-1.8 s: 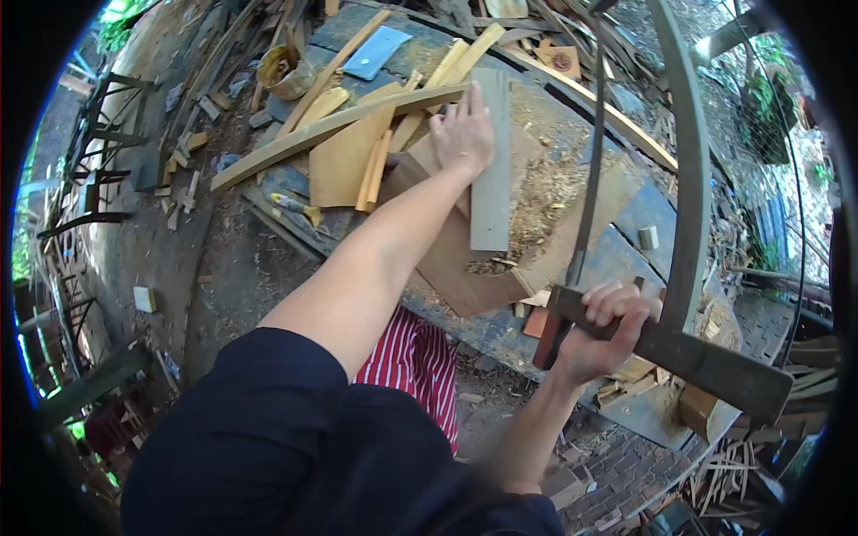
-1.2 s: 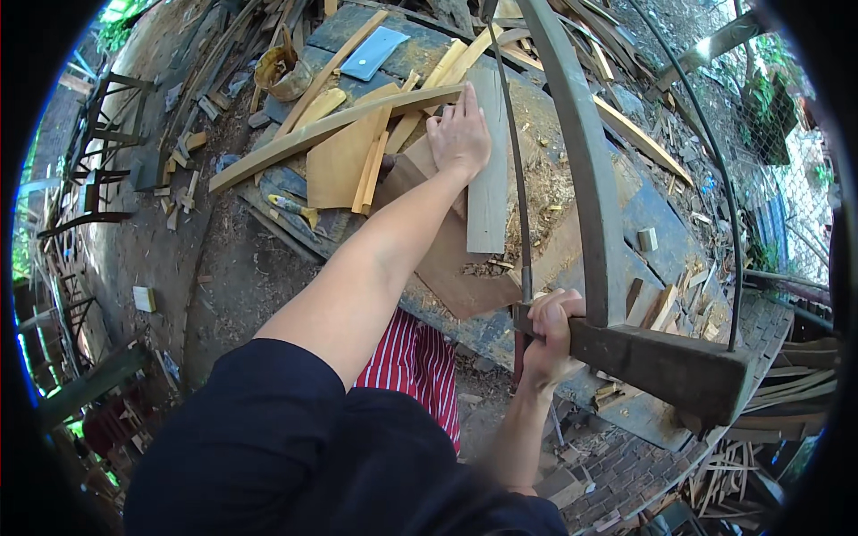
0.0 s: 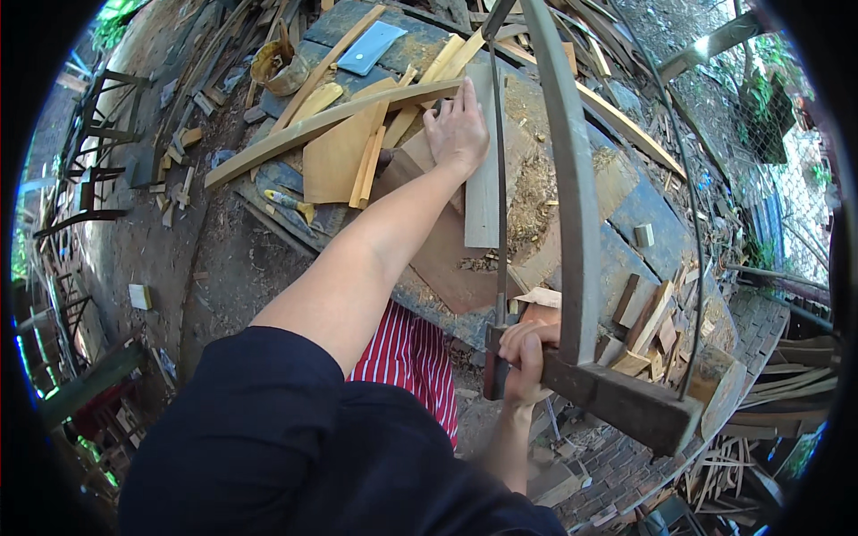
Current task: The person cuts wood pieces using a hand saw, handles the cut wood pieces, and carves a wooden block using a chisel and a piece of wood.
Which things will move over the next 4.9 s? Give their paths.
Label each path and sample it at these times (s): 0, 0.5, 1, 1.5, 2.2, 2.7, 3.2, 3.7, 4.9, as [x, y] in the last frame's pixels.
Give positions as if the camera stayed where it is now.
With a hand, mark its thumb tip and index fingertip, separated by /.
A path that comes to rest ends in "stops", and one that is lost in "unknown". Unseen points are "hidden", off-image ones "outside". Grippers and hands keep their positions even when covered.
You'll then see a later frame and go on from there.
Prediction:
wooden frame saw: [575, 194] [596, 211] [584, 199] [578, 191] [556, 118] [574, 103] [580, 120] [576, 132] [548, 76]
left hand: [478, 108]/[464, 81] [474, 108]/[457, 81] [472, 106]/[454, 81] [472, 111]/[454, 85] [480, 111]/[460, 84] [487, 112]/[469, 84] [481, 109]/[462, 83] [476, 108]/[459, 82] [496, 109]/[477, 81]
right hand: [529, 332]/[525, 340] [546, 370]/[547, 378] [536, 358]/[539, 367] [527, 358]/[531, 370] [524, 243]/[527, 268] [548, 242]/[551, 251] [551, 259]/[555, 273] [541, 284]/[548, 297] [525, 168]/[529, 182]

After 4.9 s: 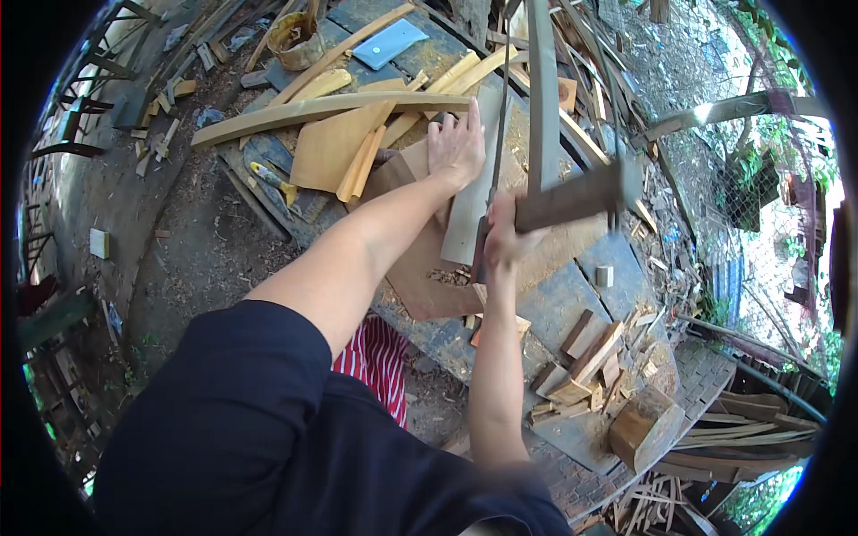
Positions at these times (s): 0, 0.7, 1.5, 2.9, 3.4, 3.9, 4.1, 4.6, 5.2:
wooden frame saw: [544, 114] [522, 108] [572, 167] [528, 151] [535, 125] [548, 123] [551, 182] [552, 190] [555, 196]
flat grey wooden plank: [476, 174] [455, 163] [464, 171] [459, 172] [460, 171] stops
left hand: [483, 130]/[471, 100] [458, 129]/[446, 101] stops
right hand: [503, 194]/[504, 208] [488, 225]/[487, 237] [520, 314]/[522, 323] [479, 265]/[480, 275] [495, 240]/[494, 256] [504, 219]/[508, 234] [494, 338]/[493, 357] [492, 337]/[494, 350] [499, 333]/[500, 343]

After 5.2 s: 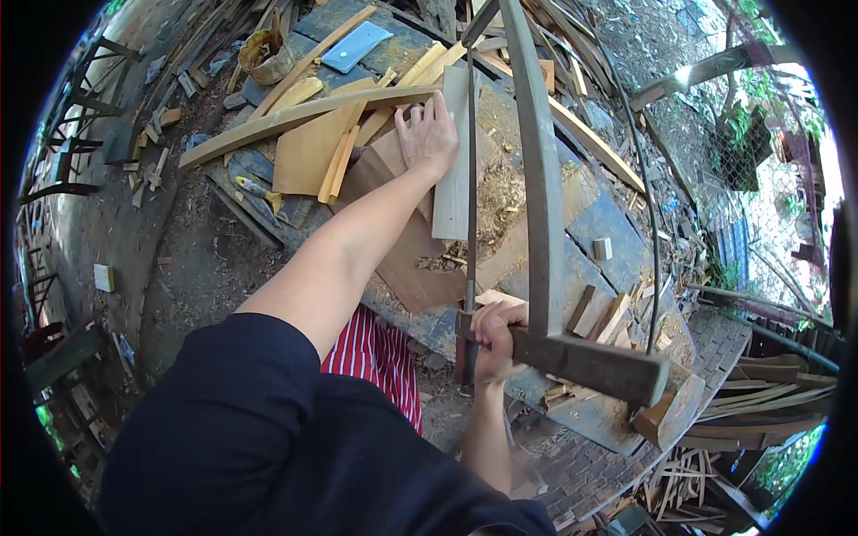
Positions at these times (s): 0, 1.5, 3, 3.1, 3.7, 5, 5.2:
wooden frame saw: [542, 167] [534, 130] [541, 146] [546, 147] [541, 137] [540, 175] [542, 155]
right hand: [496, 315]/[499, 326] [495, 289]/[503, 307] [498, 268]/[504, 282] [501, 290]/[507, 304] [495, 294]/[498, 312] [480, 295]/[482, 304] [483, 296]/[485, 308]

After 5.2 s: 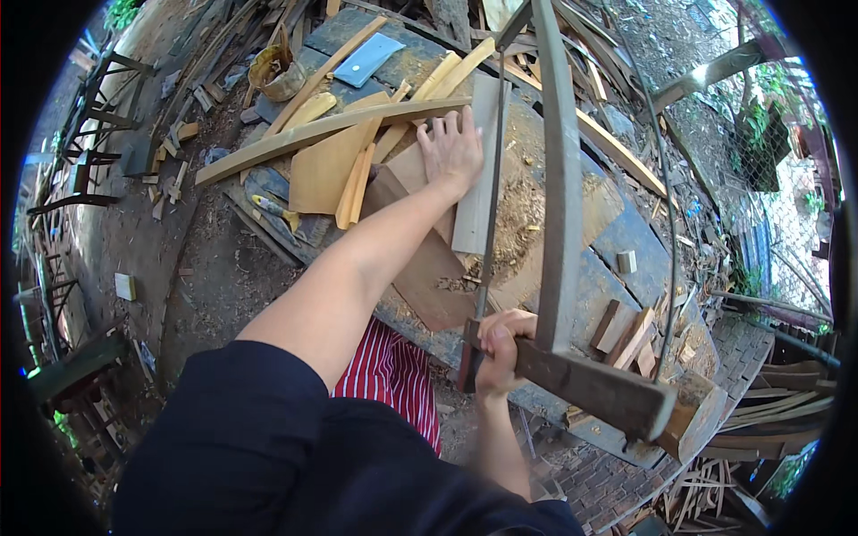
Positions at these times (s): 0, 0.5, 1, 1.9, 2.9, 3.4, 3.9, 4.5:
wooden frame saw: [563, 174] [554, 86] [558, 78] [569, 118] [550, 191] [569, 75] [569, 79] [563, 60]
flat grey wooden plank: [480, 165] [488, 166] [489, 167] [491, 166] [487, 165] [497, 169] stops
left hand: [478, 133]/[465, 109] [479, 135]/[467, 112] [486, 132]/[473, 108] [487, 134]/[474, 111] [484, 133]/[471, 106] [492, 139]/[480, 113] stops
right hand: [503, 323]/[504, 335] [522, 180]/[523, 201] [534, 176]/[538, 187] [535, 218]/[534, 235] [489, 308]/[492, 319] [537, 151]/[542, 161] [537, 163]/[539, 177] [536, 159]/[540, 167]

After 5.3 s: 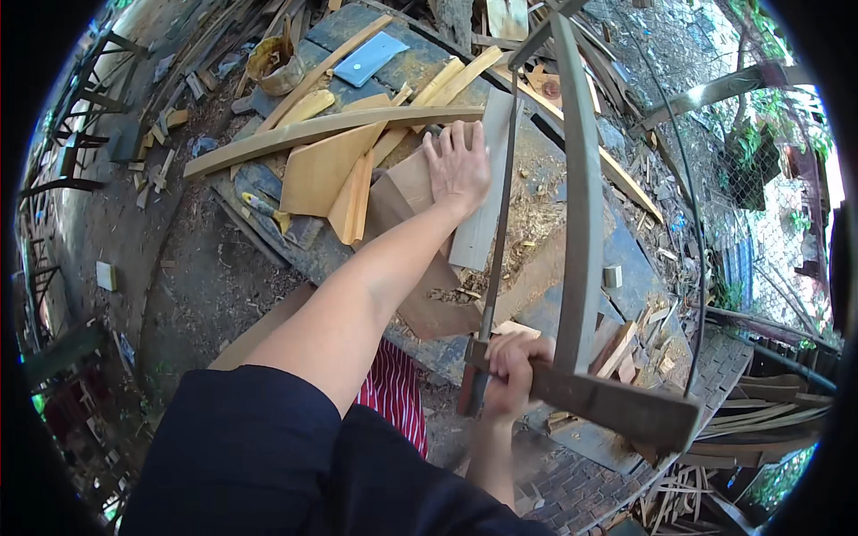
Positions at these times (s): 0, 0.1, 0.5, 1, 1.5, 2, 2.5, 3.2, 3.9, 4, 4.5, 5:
wooden frame saw: [583, 188] [594, 190] [568, 206] [577, 133] [570, 147] [577, 186] [565, 193] [567, 126] [600, 188] [602, 190] [589, 116] [624, 131]
flat grey wooden plank: [487, 181] [492, 186] [489, 172] [488, 174] [493, 177] [492, 177] [489, 167] [489, 171] [492, 170] [492, 169] [498, 175] [510, 188]
left hand: [483, 151]/[473, 123] [491, 154]/[482, 127] [486, 145]/[473, 120] [491, 156]/[481, 127] [489, 157]/[480, 130] [489, 153]/[480, 126] [488, 148]/[479, 122] [486, 155]/[478, 129] [490, 150]/[484, 125] [487, 151]/[482, 125] [492, 156]/[485, 133] [506, 168]/[501, 146]
right hand: [516, 331]/[519, 342] [531, 338]/[532, 350] [501, 320]/[503, 331] [539, 229]/[537, 246] [516, 279]/[522, 284] [517, 324]/[519, 337] [504, 307]/[507, 319] [524, 239]/[526, 248] [527, 288]/[528, 298] [526, 293]/[527, 303] [535, 199]/[534, 209] [572, 217]/[576, 223]

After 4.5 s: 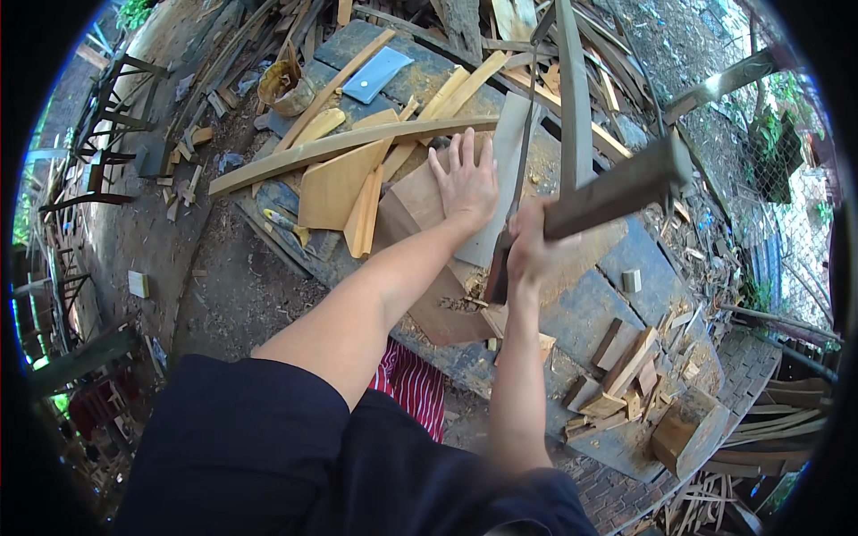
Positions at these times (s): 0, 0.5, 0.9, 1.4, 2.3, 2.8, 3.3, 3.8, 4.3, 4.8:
wooden frame saw: [575, 114] [615, 126] [603, 123] [664, 122] [701, 157] [747, 252] [706, 256] [644, 205] [639, 208] [626, 205]
flat grey wooden plank: [499, 181] [512, 193] [514, 193] [517, 195] [518, 199] [516, 196] [454, 227] [435, 189] [447, 191] [461, 188]
left hand: [491, 162]/[483, 140] [506, 173]/[500, 151] [517, 178]/[508, 150] [522, 180]/[510, 160] [523, 191]/[509, 173] [518, 192]/[504, 175] [444, 224]/[452, 220] [427, 183]/[417, 186] [438, 187]/[422, 179] [458, 176]/[430, 144]
right hand: [526, 206]/[526, 216] [564, 222]/[568, 228] [550, 212]/[549, 221] [692, 175]/[693, 192] [736, 216]/[734, 238] [699, 360]/[700, 361] [659, 376]/[663, 376] [620, 363]/[623, 361] [593, 359]/[597, 363] [579, 347]/[577, 359]

